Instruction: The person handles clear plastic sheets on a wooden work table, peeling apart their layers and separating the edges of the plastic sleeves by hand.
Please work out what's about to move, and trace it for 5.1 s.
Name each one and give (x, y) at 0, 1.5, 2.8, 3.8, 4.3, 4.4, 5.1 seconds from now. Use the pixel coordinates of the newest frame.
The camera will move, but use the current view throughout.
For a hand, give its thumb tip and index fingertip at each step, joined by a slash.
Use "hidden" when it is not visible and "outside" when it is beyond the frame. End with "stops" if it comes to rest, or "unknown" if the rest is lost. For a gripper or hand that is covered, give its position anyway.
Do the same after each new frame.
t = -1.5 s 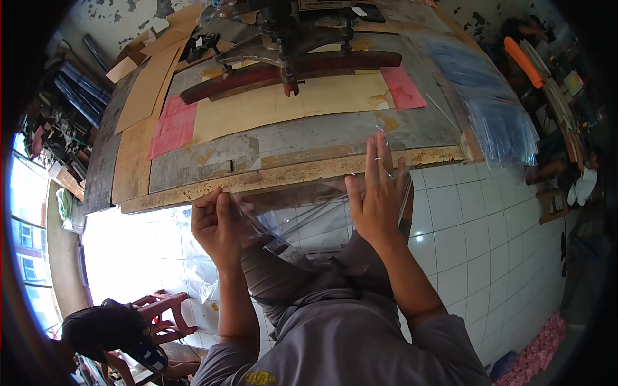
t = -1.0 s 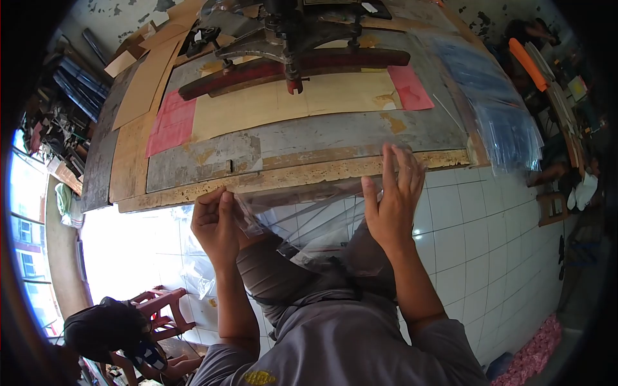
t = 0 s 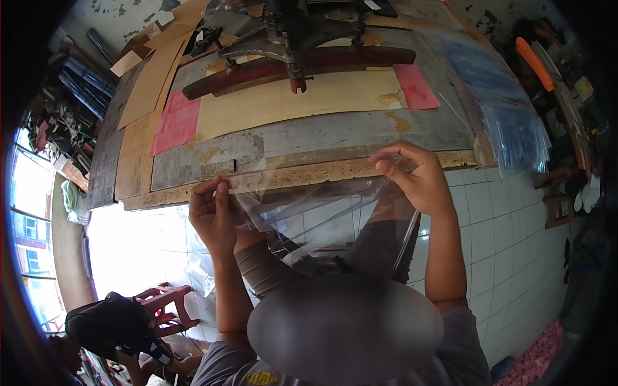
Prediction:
clear plastic sleeve: (323, 212) (319, 194) (334, 174) (334, 177) stops
left hand: (222, 184)/(220, 179) (218, 169)/(215, 163) (239, 146)/(236, 133) stops
right hand: (378, 164)/(375, 154) (398, 131)/(389, 131) (399, 112)/(392, 119) (399, 115)/(393, 115) (400, 115)/(394, 112) stops

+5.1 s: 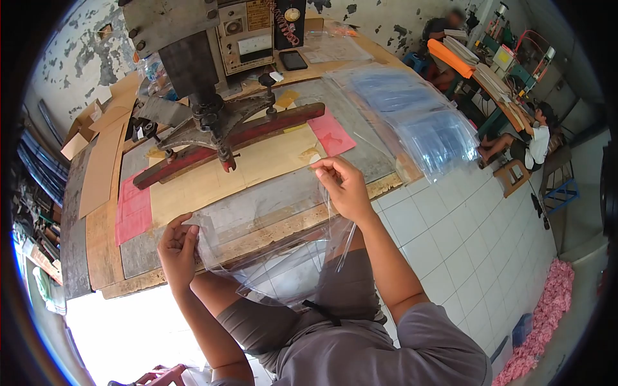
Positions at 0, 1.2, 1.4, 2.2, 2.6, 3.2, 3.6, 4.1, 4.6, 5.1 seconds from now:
clear plastic sleeve: (275, 239) (273, 247) (275, 245) (296, 265) stops
left hand: (193, 227)/(189, 216) (191, 227)/(187, 216) (193, 229)/(191, 219) (272, 302)/(268, 293) (272, 304)/(269, 300) (273, 301)/(271, 300) stops
right hand: (319, 173)/(316, 168) (414, 178)/(406, 125) (344, 208)/(342, 169) (289, 306)/(288, 297) (287, 307)/(288, 299) (288, 307)/(290, 298) (288, 307)/(288, 298) (284, 304)/(287, 291) stops

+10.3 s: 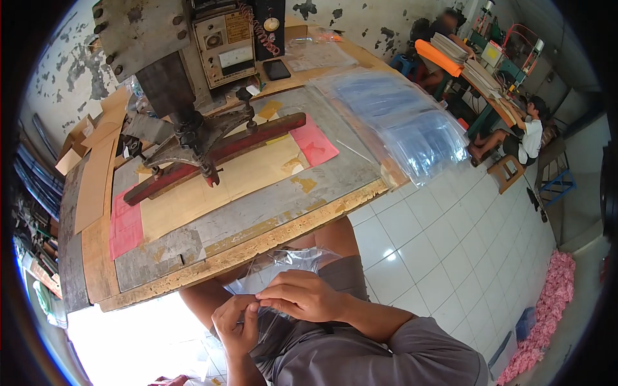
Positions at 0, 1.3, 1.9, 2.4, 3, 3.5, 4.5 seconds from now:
clear plastic sleeve: (278, 268) (246, 285) (253, 271) (248, 260) stops
left hand: (254, 302)/(254, 302) (145, 244)/(162, 244) (162, 230)/(174, 231) (168, 229)/(175, 230) (172, 232)/(176, 228) stops
right hand: (266, 305)/(264, 295) (297, 250)/(290, 224) (300, 190)/(296, 194) (290, 182)/(289, 187) (292, 190)/(289, 186) (293, 191)/(287, 185) (293, 183)/(289, 183)

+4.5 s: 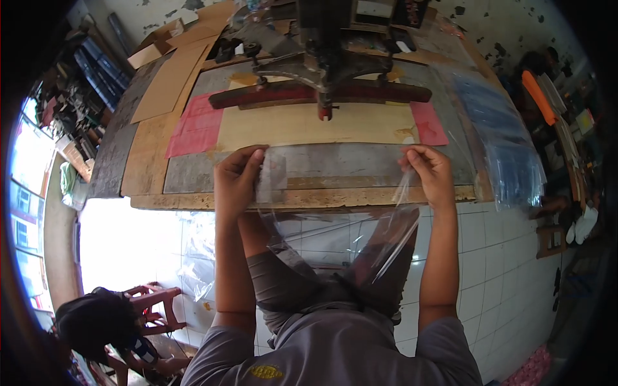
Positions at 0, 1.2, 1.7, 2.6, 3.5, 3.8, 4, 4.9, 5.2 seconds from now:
clear plastic sleeve: (333, 212) (331, 211) (335, 211) (342, 210) (340, 207) (337, 209) (337, 212) (341, 207) (346, 206)
right hand: (410, 152)/(403, 151) (411, 151)/(404, 151) (412, 153)/(405, 149) (413, 155)/(406, 151) (409, 155)/(404, 147) (521, 130)/(525, 122) (560, 119)/(570, 123) (414, 149)/(414, 138) (400, 166)/(401, 158)

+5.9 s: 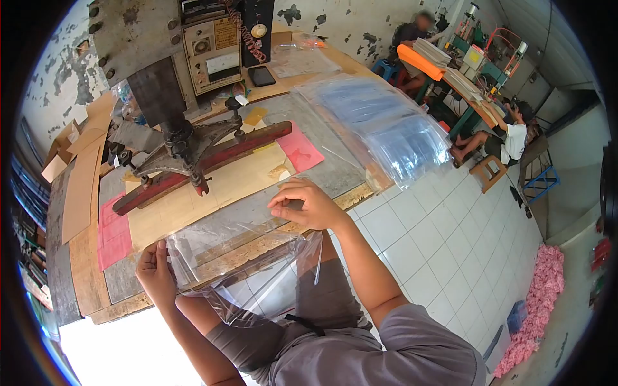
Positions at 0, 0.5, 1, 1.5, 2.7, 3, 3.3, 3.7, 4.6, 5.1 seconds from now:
right hand: (275, 213)/(275, 208) (274, 216)/(273, 210) (275, 218)/(274, 212) (274, 219)/(274, 212) (441, 81)/(439, 78) (439, 80)/(438, 79) (438, 81)/(441, 78) (450, 78)/(457, 71) (459, 81)/(469, 72) (456, 83)/(467, 71)

